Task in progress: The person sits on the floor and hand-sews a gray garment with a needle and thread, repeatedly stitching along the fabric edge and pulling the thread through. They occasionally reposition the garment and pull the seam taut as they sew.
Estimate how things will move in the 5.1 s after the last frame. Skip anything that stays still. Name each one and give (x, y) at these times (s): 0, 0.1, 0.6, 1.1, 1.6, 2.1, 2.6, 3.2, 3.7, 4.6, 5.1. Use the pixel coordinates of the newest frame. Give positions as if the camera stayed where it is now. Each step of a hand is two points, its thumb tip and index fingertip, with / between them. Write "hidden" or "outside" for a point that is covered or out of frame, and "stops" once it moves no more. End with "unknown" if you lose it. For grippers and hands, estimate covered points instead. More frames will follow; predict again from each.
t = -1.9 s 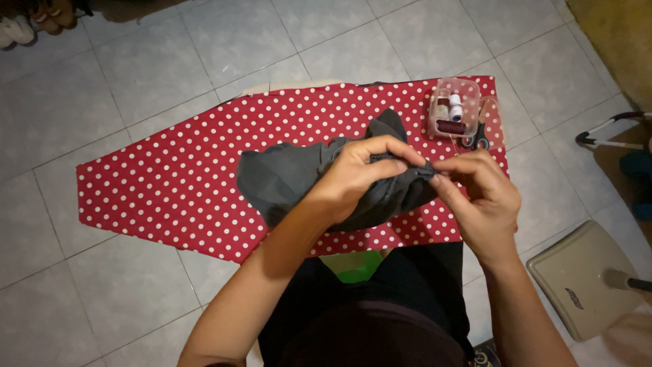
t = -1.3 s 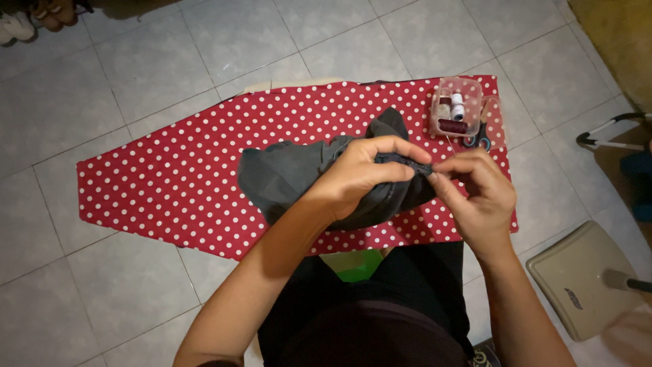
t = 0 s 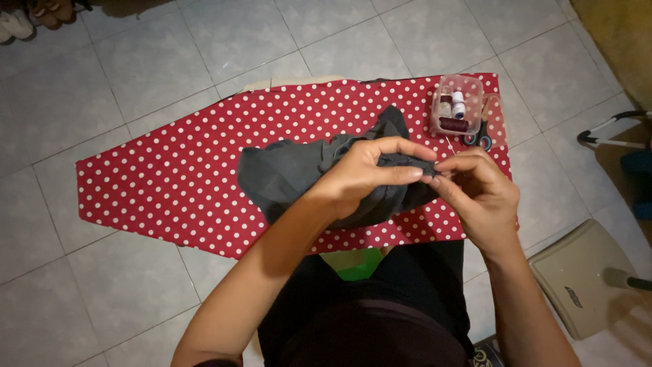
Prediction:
left hand: (418, 176)/(431, 159) (418, 167)/(429, 151) (419, 159)/(429, 138) (417, 156)/(426, 141) (418, 159)/(423, 142) (418, 159)/(419, 147) (416, 182)/(427, 167) (418, 188)/(421, 179) (422, 187)/(421, 182) (416, 176)/(420, 174) (415, 178)/(420, 175)
right hand: (433, 182)/(440, 168) (433, 183)/(439, 167) (430, 183)/(437, 165) (432, 180)/(441, 169) (434, 184)/(441, 170) (432, 186)/(437, 174) (435, 183)/(441, 176) (435, 184)/(442, 178) (436, 187)/(437, 182) (471, 175)/(461, 160) (445, 198)/(439, 190)

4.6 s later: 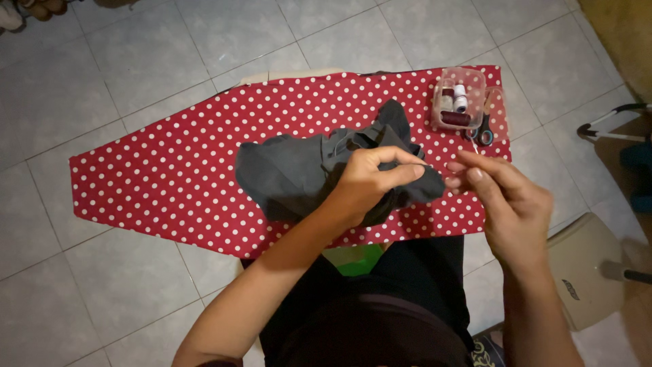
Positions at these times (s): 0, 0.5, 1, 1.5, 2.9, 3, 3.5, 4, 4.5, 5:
sewing needle with thread: (426, 165) (430, 179) (429, 173) (421, 175) hidden hidden (419, 176) (421, 178) (427, 185) (426, 185)
left hand: (419, 172)/(422, 170) (417, 174)/(422, 170) (415, 174)/(420, 170) (411, 179)/(416, 178) (420, 188)/(418, 185) (416, 189)/(412, 187) (414, 182)/(415, 180) stops
right hand: (475, 171)/(464, 156) (448, 195)/(442, 186) (451, 197)/(444, 193) (481, 164)/(471, 145) (460, 160)/(453, 168) (469, 155)/(455, 158) (448, 212)/(464, 160) (444, 212)/(426, 202) stops

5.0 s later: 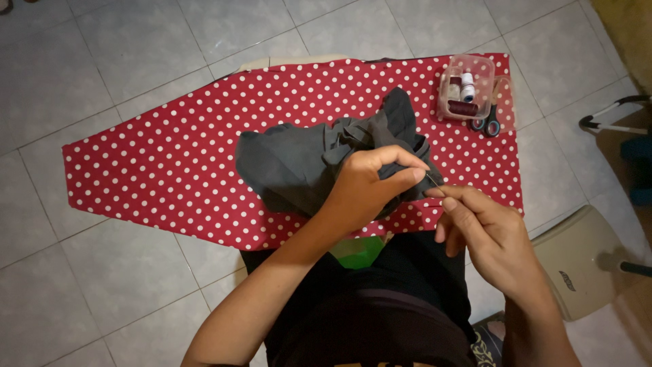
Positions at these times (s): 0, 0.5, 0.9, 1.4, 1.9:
left hand: (419, 174)/(421, 173) (419, 176)/(425, 170) (422, 180)/(422, 169) (418, 204)/(434, 189) (433, 201)/(441, 179)

